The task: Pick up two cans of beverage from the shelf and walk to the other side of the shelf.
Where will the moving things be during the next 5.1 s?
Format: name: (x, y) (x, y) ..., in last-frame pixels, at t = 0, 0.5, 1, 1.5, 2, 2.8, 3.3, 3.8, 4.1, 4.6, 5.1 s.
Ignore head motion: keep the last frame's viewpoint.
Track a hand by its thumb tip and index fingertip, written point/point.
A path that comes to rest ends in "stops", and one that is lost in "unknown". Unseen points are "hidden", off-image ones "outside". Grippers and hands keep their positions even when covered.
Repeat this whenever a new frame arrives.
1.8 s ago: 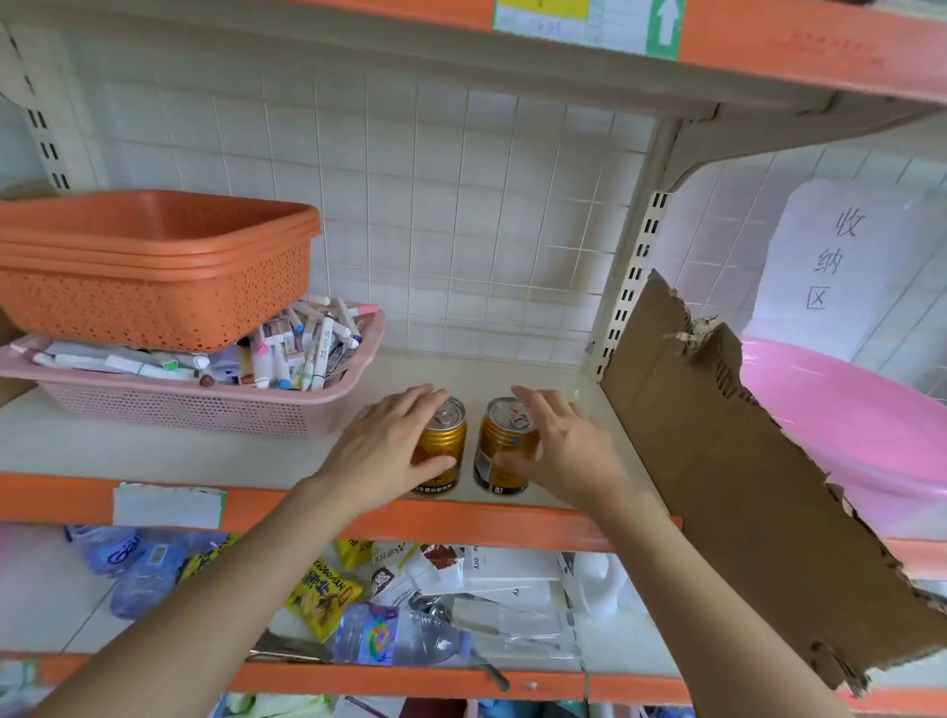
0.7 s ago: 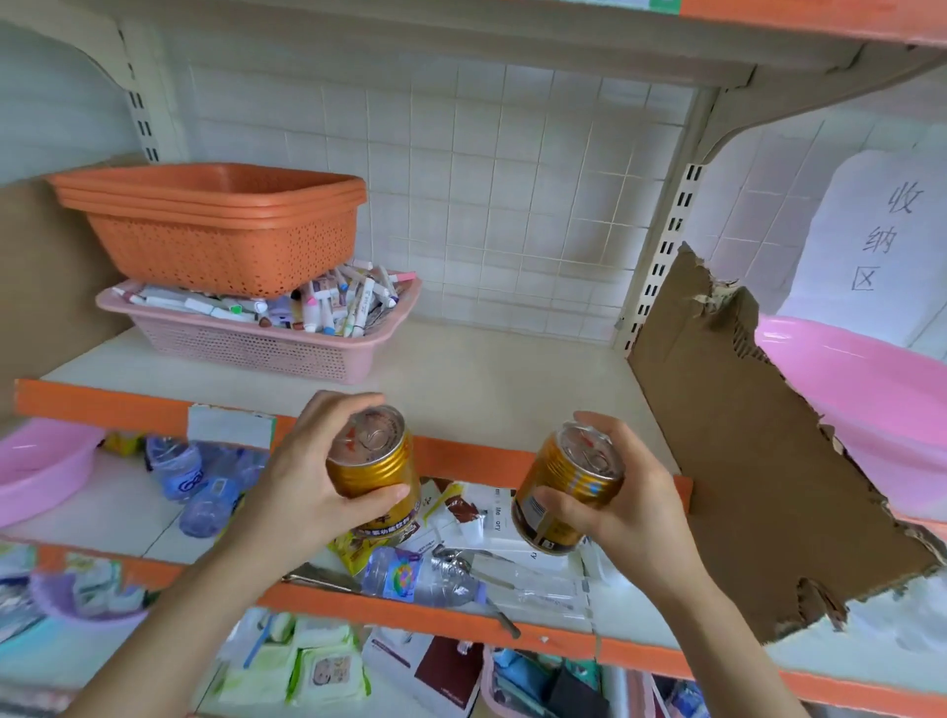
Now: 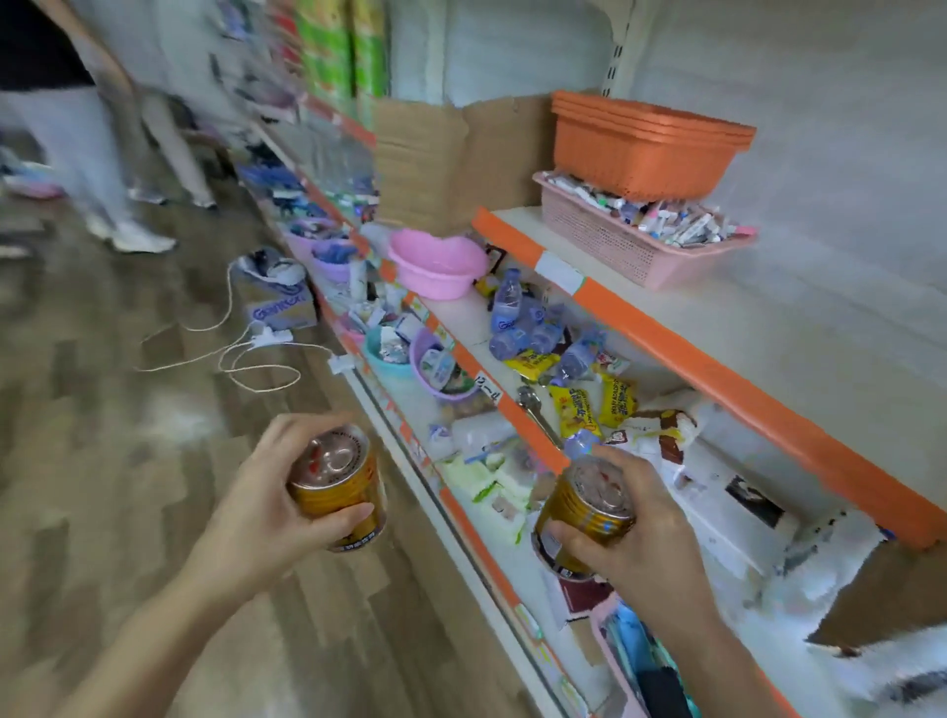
gold beverage can: (339, 487) outside hidden hidden hidden hidden hidden hidden hidden hidden hidden
gold beverage can: (586, 517) outside hidden hidden hidden hidden hidden hidden hidden hidden hidden
left hand: (371, 519)/(367, 422) outside unknown
right hand: (545, 537)/(580, 453) (24, 709)/(16, 571) unknown

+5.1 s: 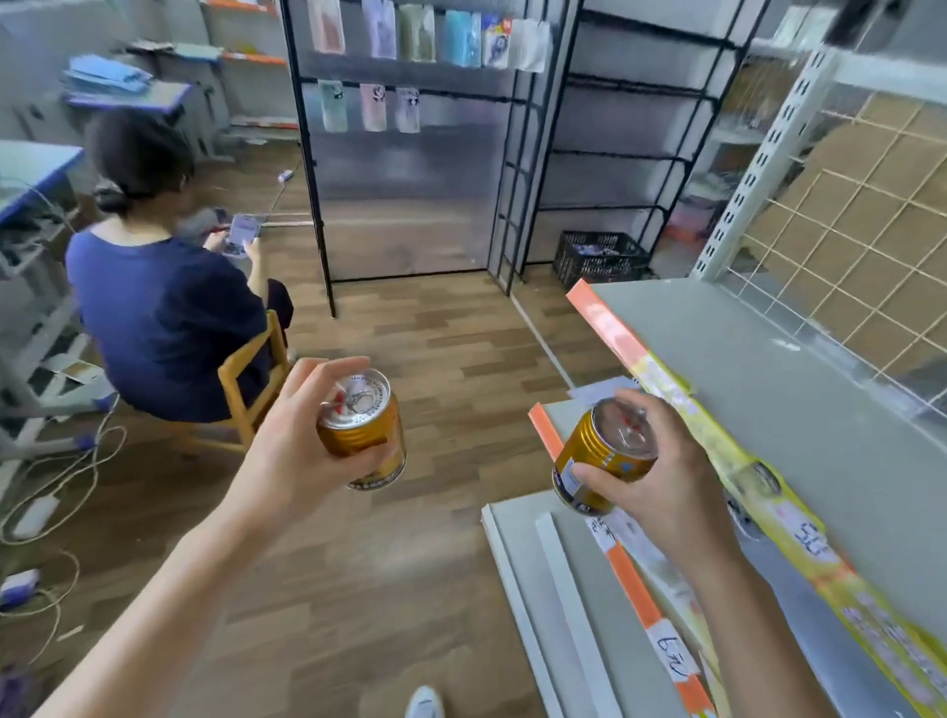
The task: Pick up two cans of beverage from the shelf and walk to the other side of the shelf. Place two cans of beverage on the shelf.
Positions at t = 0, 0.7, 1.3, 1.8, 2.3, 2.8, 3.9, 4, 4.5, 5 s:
gold beverage can: (363, 428) (519, 228) (635, 247) (664, 266) (654, 241) (654, 241) hidden hidden hidden hidden
gold beverage can: (605, 454) (633, 275) (693, 275) (701, 277) (692, 258) (692, 258) hidden hidden hidden hidden
left hand: (391, 451)/(374, 361) (529, 249)/(541, 210) (642, 270)/(665, 233) (665, 283)/(689, 247) (648, 263)/(668, 254) (662, 282)/(685, 295) outside outside outside outside
right hand: (567, 472)/(606, 397) (612, 302)/(654, 256) (673, 297)/(722, 271) (682, 292)/(728, 266) (715, 309)/(754, 302) (754, 413)/(820, 431) unknown

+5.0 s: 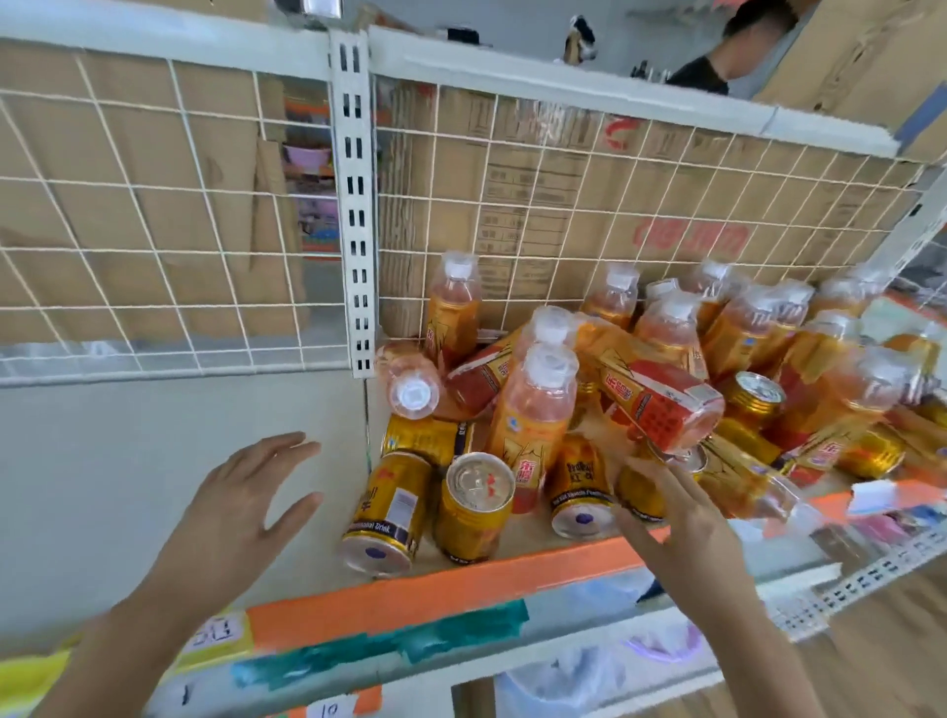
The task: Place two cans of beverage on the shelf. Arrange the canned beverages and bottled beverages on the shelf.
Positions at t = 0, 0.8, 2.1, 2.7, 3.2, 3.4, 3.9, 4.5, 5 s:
orange drink bottle with clear cap: (408, 380) (408, 380) (408, 380) (408, 380) (411, 387) (415, 371) (418, 334) (448, 317) (455, 282)
left hand: (318, 482)/(318, 448) (420, 505)/(370, 463) (449, 557)/(397, 465) (374, 422)/(383, 403) (423, 420)/(440, 359) (427, 402)/(438, 344) (426, 294)/(419, 256) (431, 322)/(432, 273) (447, 466)/(465, 419)
right hand: (606, 511)/(620, 470) (554, 487)/(563, 429) (557, 498)/(608, 408) (566, 463)/(591, 399) (518, 365)/(530, 316) (518, 364)/(521, 326) (519, 361)/(525, 321) (521, 358)/(534, 309) (522, 359)/(534, 309)

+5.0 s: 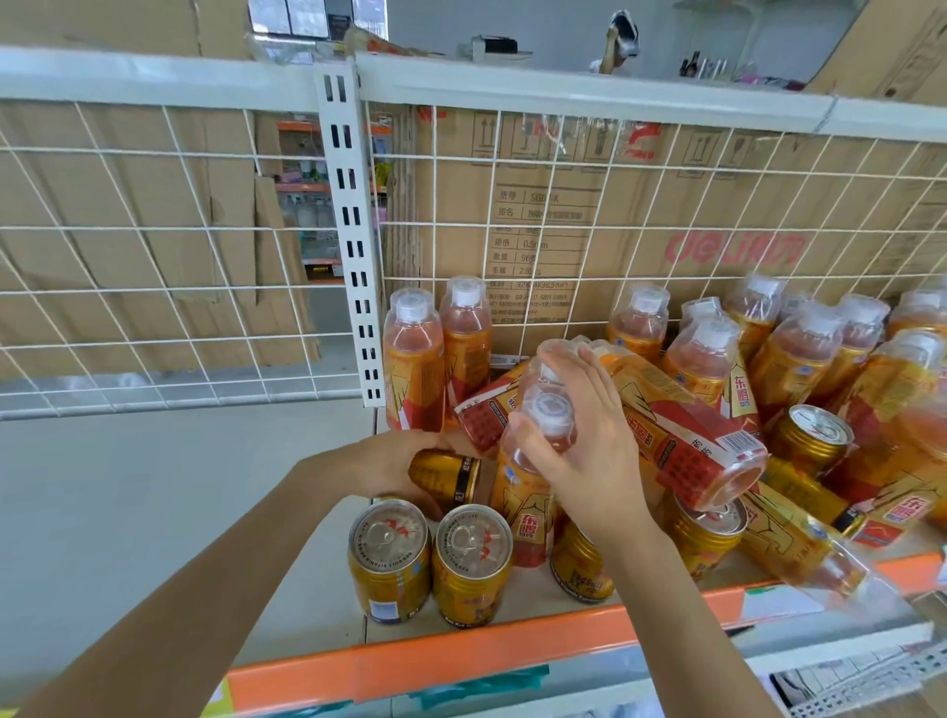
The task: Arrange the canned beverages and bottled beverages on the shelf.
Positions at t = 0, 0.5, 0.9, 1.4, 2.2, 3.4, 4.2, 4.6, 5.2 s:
gold beverage can: (441, 475) (414, 461) (405, 408) (420, 356) (407, 456) (460, 430) stops
orange drink bottle with clear cap: (685, 429) (685, 429) (685, 429) (685, 429) (685, 429) (677, 426) (677, 373) (647, 428) (643, 440)
left hand: (448, 511)/(470, 458) (422, 501)/(426, 427) (414, 467)/(430, 356) (420, 368)/(403, 306) (422, 466)/(436, 414) (641, 364)/(630, 326) (637, 361)/(618, 317) (628, 369)/(616, 322) (606, 339)/(618, 326)
right hand: (517, 406)/(536, 346) (516, 409)/(534, 351) (396, 442)/(419, 323) (423, 407)/(456, 316) (500, 403)/(516, 345) (611, 390)/(619, 355) (658, 382)/(693, 308) (629, 445)/(652, 365) (666, 328)/(659, 284)

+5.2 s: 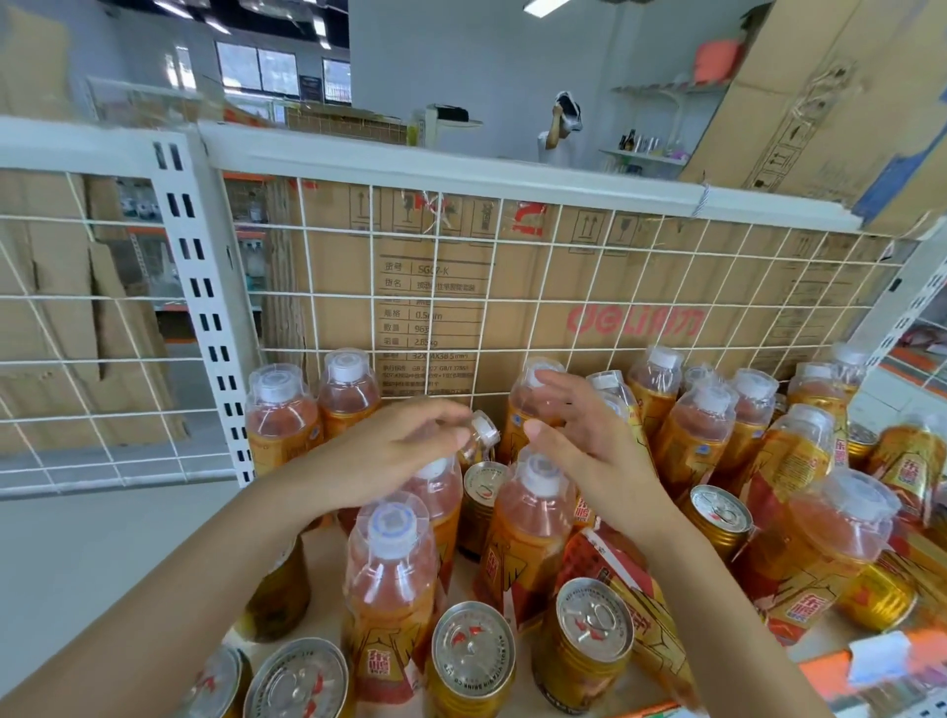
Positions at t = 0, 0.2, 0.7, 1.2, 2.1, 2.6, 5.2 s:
orange drink bottle with clear cap: (466, 443) (466, 443) (392, 483) (364, 473) (325, 486) (356, 459) (356, 459)
gold beverage can: hidden hidden hidden (457, 443) (457, 443) (457, 443) (435, 453)
left hand: (470, 431)/(489, 413) (469, 400)/(476, 391) (487, 457)/(472, 443) (425, 428)/(438, 389) (342, 452)/(350, 413) (375, 403)/(381, 378) (456, 454)/(454, 421)
right hand: (526, 423)/(529, 370) (494, 389)/(502, 358) (483, 398)/(496, 352) (472, 404)/(478, 355) (505, 401)/(505, 375) (538, 393)/(530, 366) (537, 385)/(516, 349)

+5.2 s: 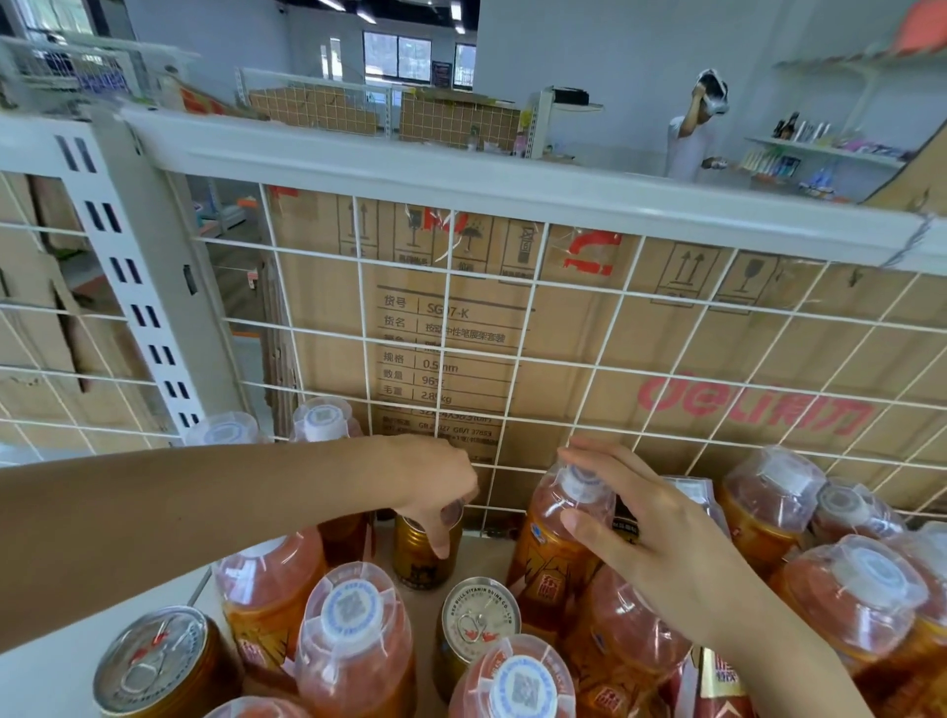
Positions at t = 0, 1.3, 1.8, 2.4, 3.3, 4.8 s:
right hand: (562, 509)/(545, 442) outside outside outside outside outside

